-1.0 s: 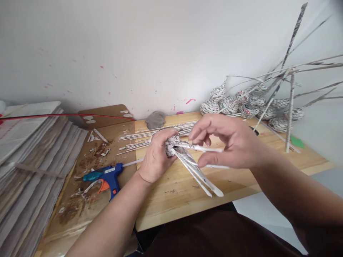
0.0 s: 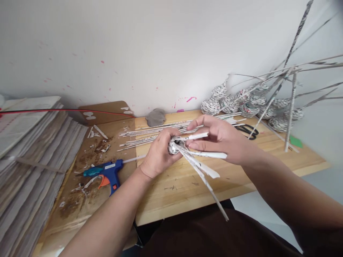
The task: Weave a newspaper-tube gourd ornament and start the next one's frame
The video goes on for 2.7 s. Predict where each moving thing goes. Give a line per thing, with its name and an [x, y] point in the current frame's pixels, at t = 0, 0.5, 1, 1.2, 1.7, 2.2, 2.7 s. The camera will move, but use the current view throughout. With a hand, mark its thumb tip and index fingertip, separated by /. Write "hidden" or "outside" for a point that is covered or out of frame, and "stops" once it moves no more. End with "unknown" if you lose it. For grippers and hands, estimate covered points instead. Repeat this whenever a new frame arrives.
woven newspaper gourd: [176, 146] [176, 145] [174, 146] [175, 148] [175, 156] stops
left hand: [183, 149]/[181, 137] [184, 150]/[179, 139] [185, 152]/[180, 140] [185, 154]/[180, 143] [185, 160]/[183, 145] [185, 162]/[183, 145] [186, 163]/[183, 145]
right hand: [189, 146]/[186, 132] [186, 143]/[186, 139] [199, 142]/[192, 145] [201, 136]/[197, 142] [177, 142]/[179, 142] [182, 146]/[182, 149] [184, 145]/[182, 149]

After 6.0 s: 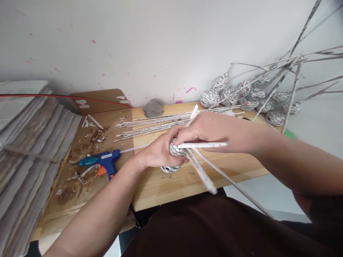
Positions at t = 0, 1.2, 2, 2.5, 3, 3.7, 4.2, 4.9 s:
woven newspaper gourd: [174, 153] [174, 154] [171, 154] [172, 147] [174, 150] [175, 143] [173, 144] [170, 143]
left hand: [184, 160]/[190, 140] [189, 161]/[189, 146] [189, 158]/[185, 140] [188, 153]/[176, 132] [171, 137]/[175, 128] [176, 140]/[168, 126] [180, 143]/[169, 126] [180, 139]/[168, 124]

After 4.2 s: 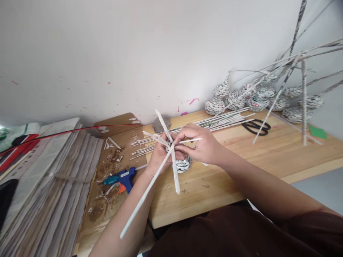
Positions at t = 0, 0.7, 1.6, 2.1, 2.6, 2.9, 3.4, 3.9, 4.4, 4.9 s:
woven newspaper gourd: [181, 160] [178, 159] [181, 158] [182, 159] [179, 158] [178, 159] [177, 158] [177, 156] [175, 151] [177, 152]
left hand: [187, 159]/[176, 142] [187, 155]/[175, 140] [181, 149]/[176, 139] [185, 152]/[176, 143] [183, 150]/[177, 141] [176, 144]/[175, 139] [175, 143]/[175, 138] [177, 145]/[175, 141] [183, 147]/[177, 140] [190, 154]/[176, 140]
right hand: [177, 147]/[177, 145] [177, 145]/[178, 146] [180, 138]/[176, 137] [179, 143]/[176, 142] [178, 142]/[176, 144] [177, 143]/[173, 142] [181, 142]/[175, 142] [176, 142]/[177, 141] [179, 141]/[179, 144] [182, 145]/[181, 147]

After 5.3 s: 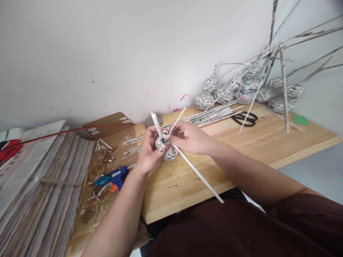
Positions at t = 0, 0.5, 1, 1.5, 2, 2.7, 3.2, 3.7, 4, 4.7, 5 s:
woven newspaper gourd: [167, 148] [158, 141] [158, 141] [164, 139] [168, 140] [168, 144] [168, 146] [170, 147] [169, 148] [170, 148] [171, 144]
left hand: [172, 147]/[163, 132] [168, 145]/[159, 130] [170, 143]/[159, 134] [174, 147]/[166, 132] [167, 139]/[164, 138] [163, 135]/[159, 135] [163, 134]/[162, 134] [169, 140]/[164, 137] [168, 137]/[164, 134] [168, 142]/[166, 131] [168, 142]/[168, 131]
right hand: [170, 140]/[169, 138] [165, 142]/[168, 138] [165, 140]/[167, 135] [170, 138]/[170, 133] [170, 138]/[172, 136] [174, 139]/[170, 136] [175, 135]/[171, 137] [174, 136]/[168, 136] [174, 136]/[168, 136] [174, 137]/[167, 141] [177, 136]/[169, 139]

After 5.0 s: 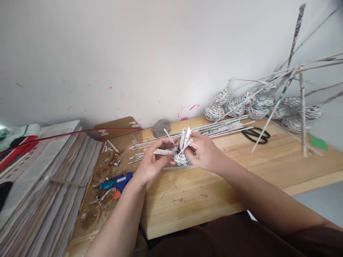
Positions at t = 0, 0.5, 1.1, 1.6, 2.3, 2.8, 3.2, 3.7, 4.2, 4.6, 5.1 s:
woven newspaper gourd: [181, 156] [178, 158] [175, 141] [176, 149] [177, 152] [177, 153] [181, 153] [181, 160] [187, 157] [191, 159] [191, 167]
left hand: [177, 155]/[178, 143] [176, 157]/[173, 154] [172, 147]/[168, 149] [174, 148]/[171, 149] [172, 147]/[170, 148] [171, 147]/[169, 146] [175, 150]/[174, 146] [174, 156]/[175, 153] [176, 149]/[174, 150] [178, 155]/[179, 155] [182, 162]/[181, 159]
right hand: [186, 148]/[178, 151] [185, 151]/[175, 152] [179, 153]/[174, 151] [179, 148]/[175, 148] [182, 146]/[175, 147] [177, 150]/[175, 150] [179, 146]/[177, 150] [180, 146]/[177, 150] [181, 137]/[184, 140] [179, 141]/[182, 141] [177, 149]/[177, 151]

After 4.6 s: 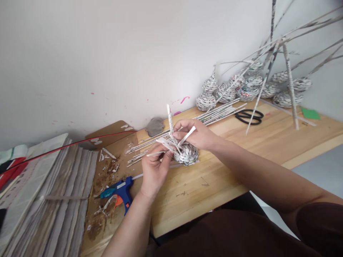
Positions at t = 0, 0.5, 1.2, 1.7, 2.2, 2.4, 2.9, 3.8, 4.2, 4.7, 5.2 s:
woven newspaper gourd: [186, 153] [187, 161] [179, 158] [170, 153] [174, 158] [173, 159] [172, 163] [174, 163] [174, 163] [176, 163] [174, 160]
left hand: [172, 151]/[174, 151] [177, 157]/[176, 154] [171, 153]/[171, 152] [164, 149]/[166, 147] [161, 148]/[167, 148] [159, 148]/[167, 147] [157, 148]/[165, 146] [164, 154]/[167, 148] [165, 156]/[168, 148] [169, 158]/[172, 152] [167, 155]/[166, 153]
right hand: [171, 137]/[175, 136] [170, 145]/[171, 147] [175, 142]/[166, 143] [169, 146]/[170, 147] [171, 147]/[166, 151] [173, 149]/[165, 155] [172, 150]/[163, 155] [182, 145]/[170, 145] [178, 146]/[177, 149] [175, 150]/[176, 152] [173, 145]/[169, 146]

